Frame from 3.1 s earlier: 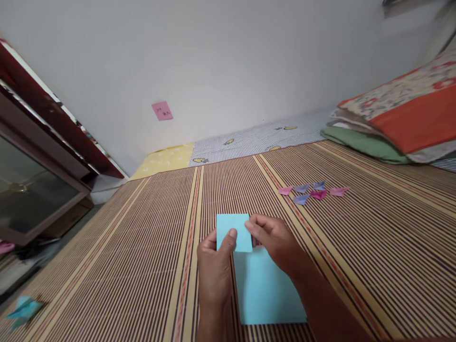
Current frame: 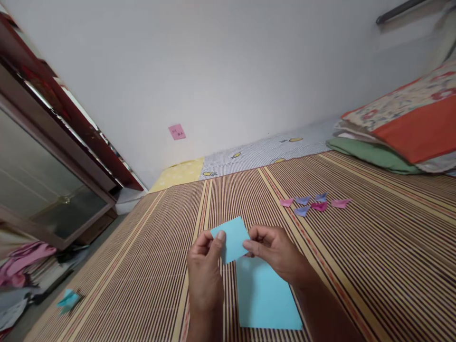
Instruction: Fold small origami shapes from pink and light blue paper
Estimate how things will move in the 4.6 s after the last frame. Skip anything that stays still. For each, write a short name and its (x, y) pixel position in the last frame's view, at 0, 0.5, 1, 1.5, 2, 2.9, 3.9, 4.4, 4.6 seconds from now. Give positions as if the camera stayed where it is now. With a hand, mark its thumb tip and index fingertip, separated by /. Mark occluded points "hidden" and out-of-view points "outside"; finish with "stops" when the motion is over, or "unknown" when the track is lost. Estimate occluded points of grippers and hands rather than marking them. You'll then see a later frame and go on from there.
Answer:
small folded light blue paper: (232, 239) (237, 225) (237, 230) (227, 229) (239, 221) (240, 226) (248, 236) (250, 238) (251, 240)
left hand: (224, 231)/(221, 238) (232, 218)/(225, 226) (232, 227)/(232, 228) (224, 225)/(224, 226) (234, 228)/(235, 226) (239, 228)/(237, 228) (251, 236)/(250, 232) (249, 235)/(251, 229) (249, 235)/(253, 233)
right hand: (240, 243)/(249, 252) (247, 229)/(246, 228) (242, 230)/(243, 235) (243, 227)/(243, 228) (246, 230)/(239, 233) (249, 224)/(255, 235) (249, 227)/(256, 237) (252, 224)/(263, 238) (252, 225)/(262, 238)

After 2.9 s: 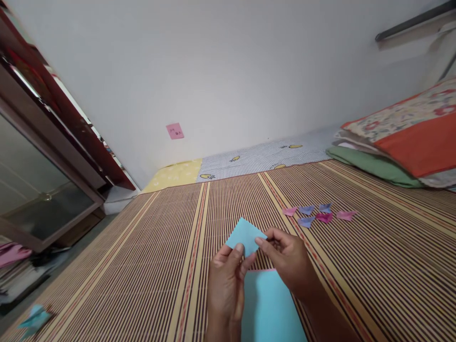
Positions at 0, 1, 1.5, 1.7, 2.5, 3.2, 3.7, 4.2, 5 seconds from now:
small folded light blue paper: (246, 238) (255, 252) (258, 255) (259, 257) (257, 261) (257, 258) (257, 267) (266, 250) (248, 257)
left hand: (246, 243)/(242, 241) (259, 252)/(257, 246) (258, 251)/(258, 243) (258, 252)/(260, 248) (260, 256)/(261, 252) (261, 253)/(262, 249) (244, 245)/(243, 270) (256, 255)/(260, 280) (247, 246)/(248, 246)
right hand: (256, 237)/(262, 249) (256, 241)/(264, 253) (261, 238)/(273, 254) (260, 239)/(271, 254) (257, 252)/(269, 261) (255, 245)/(263, 253) (255, 249)/(266, 261) (267, 237)/(272, 248) (261, 238)/(262, 253)

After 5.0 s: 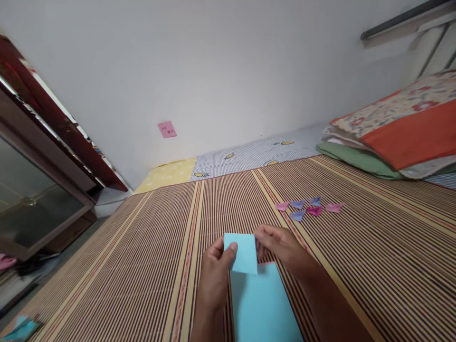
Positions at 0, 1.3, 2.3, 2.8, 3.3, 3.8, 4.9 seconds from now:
small folded light blue paper: (241, 253) (254, 252) (245, 247) (240, 243) (241, 245) (243, 252) outside
left hand: (239, 242)/(240, 242) (255, 267)/(253, 248) (245, 257)/(241, 242) (236, 257)/(234, 236) (235, 257)/(235, 236) (235, 259)/(238, 243) outside
right hand: (253, 234)/(254, 248) (254, 231)/(260, 241) (252, 229)/(248, 226) (254, 242)/(247, 234) (252, 245)/(248, 237) (254, 251)/(250, 241) outside/(288, 340)

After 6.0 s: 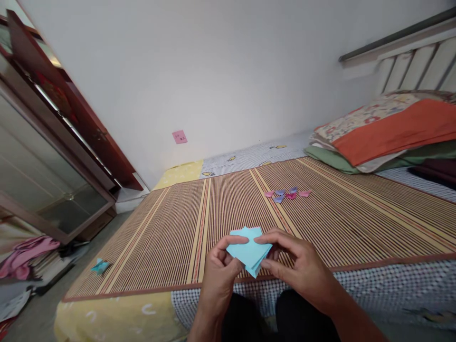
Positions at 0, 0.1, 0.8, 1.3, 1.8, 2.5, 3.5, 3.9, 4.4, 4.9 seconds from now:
small folded light blue paper: (250, 252) (251, 252) (252, 253) (251, 257) (253, 258) (256, 257) (253, 261) stops
left hand: (249, 255)/(243, 243) (252, 259)/(244, 244) (258, 260)/(252, 254) (254, 255)/(248, 261) (254, 250)/(249, 259) (253, 248)/(251, 254) (253, 244)/(247, 241) (253, 247)/(250, 253) (254, 247)/(252, 254) (254, 249)/(253, 259)
right hand: (264, 260)/(255, 246) (265, 258)/(256, 248) (264, 253)/(261, 256) (261, 253)/(264, 259) (260, 248)/(269, 259) (260, 244)/(270, 259) (258, 248)/(268, 265) stops

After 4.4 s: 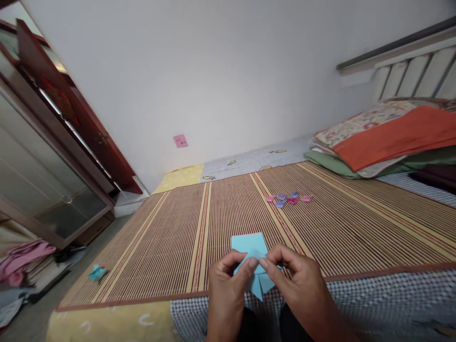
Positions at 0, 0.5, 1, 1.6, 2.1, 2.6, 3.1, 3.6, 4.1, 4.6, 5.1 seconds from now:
small folded light blue paper: (256, 271) (256, 271) (255, 272) (256, 271) (255, 270) (254, 269) (257, 274) (265, 278) (272, 273) (270, 287) (263, 279)
left hand: (258, 255)/(256, 263) (259, 257)/(257, 267) (251, 252)/(247, 262) (254, 255)/(252, 265) (251, 253)/(248, 263) (247, 252)/(244, 262) (253, 255)/(250, 267) (270, 265)/(259, 273) (252, 256)/(257, 278) (276, 273)/(267, 283) (265, 264)/(260, 273)
right hand: (261, 257)/(272, 276) (262, 256)/(271, 275) (262, 257)/(271, 273) (264, 257)/(273, 274) (265, 257)/(271, 264) (270, 252)/(270, 266) (266, 258)/(269, 272) (266, 249)/(269, 263) (272, 244)/(276, 259) (264, 254)/(270, 271) (264, 268)/(279, 284)

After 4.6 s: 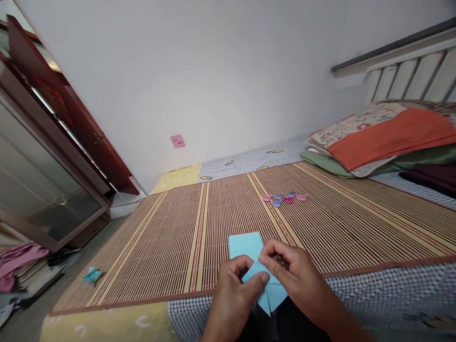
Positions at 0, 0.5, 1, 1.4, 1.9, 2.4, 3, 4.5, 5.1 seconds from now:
small folded light blue paper: (266, 284) (260, 277) (258, 270) (258, 276) (268, 281) (270, 274) (263, 284) (266, 280) (270, 287)
left hand: (273, 271)/(264, 281) (262, 262)/(257, 271) (260, 258)/(254, 270) (259, 261)/(254, 267) (275, 278)/(261, 281) (259, 266)/(262, 290) (271, 275)/(266, 279) (267, 271)/(266, 265) (278, 278)/(269, 291)
right hand: (261, 253)/(267, 269) (261, 266)/(276, 282) (271, 258)/(274, 276) (273, 264)/(276, 282) (260, 250)/(266, 267) (264, 246)/(271, 263) (257, 256)/(264, 273) (266, 254)/(272, 272) (261, 265)/(268, 272)

